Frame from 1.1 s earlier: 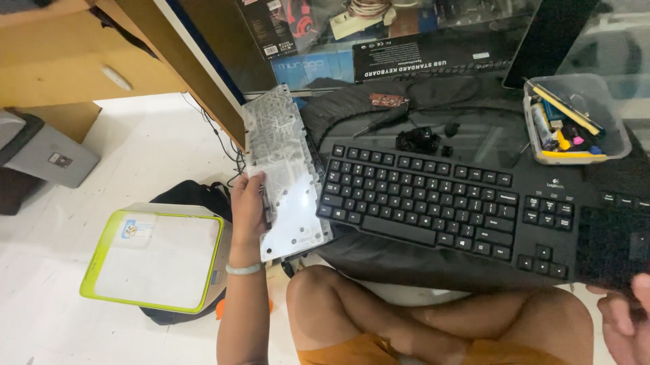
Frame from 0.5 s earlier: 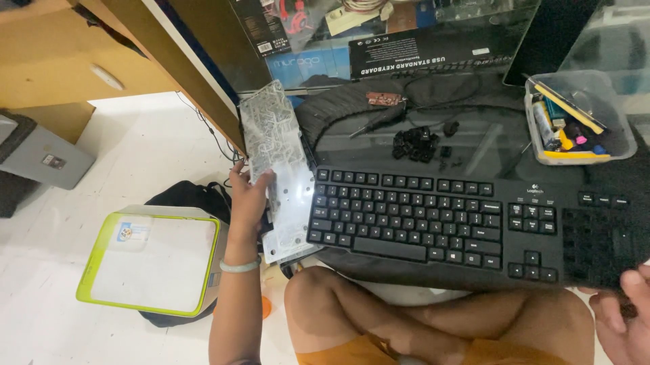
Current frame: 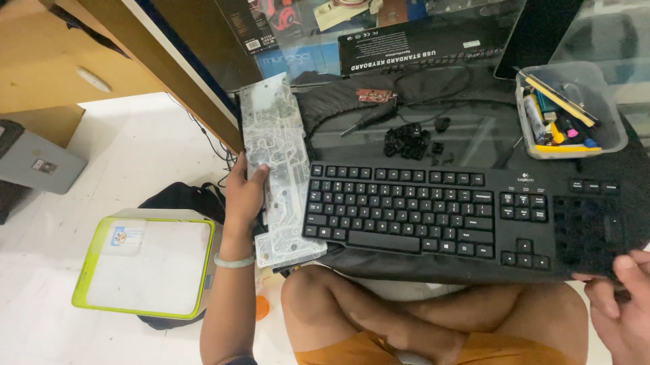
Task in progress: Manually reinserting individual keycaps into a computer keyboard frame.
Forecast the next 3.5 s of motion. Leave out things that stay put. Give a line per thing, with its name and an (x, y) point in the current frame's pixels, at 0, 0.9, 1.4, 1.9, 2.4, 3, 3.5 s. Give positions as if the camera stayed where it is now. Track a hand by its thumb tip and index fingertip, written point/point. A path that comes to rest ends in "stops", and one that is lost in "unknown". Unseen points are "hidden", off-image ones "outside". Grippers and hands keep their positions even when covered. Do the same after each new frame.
black Logitech keyboard frame: (459, 217) (434, 206) (435, 217) (420, 217) (421, 210) stops
translucent keyboard membrane on backing plate: (278, 170) (300, 159) stops
metal tweezers: hidden (633, 226) (615, 252) (603, 236) (532, 179) (451, 114) (455, 118)
left hand: (262, 170)/(245, 155) (280, 191)/(277, 175) (280, 206)/(266, 188) (402, 339)/(407, 332) (430, 320)/(443, 333) unknown
right hand: (626, 266)/(629, 253) (599, 230)/(596, 225) (588, 248)/(592, 247) (568, 248)/(589, 253) (521, 170)/(507, 155) (464, 117)/(458, 108) (478, 112)/(471, 112)

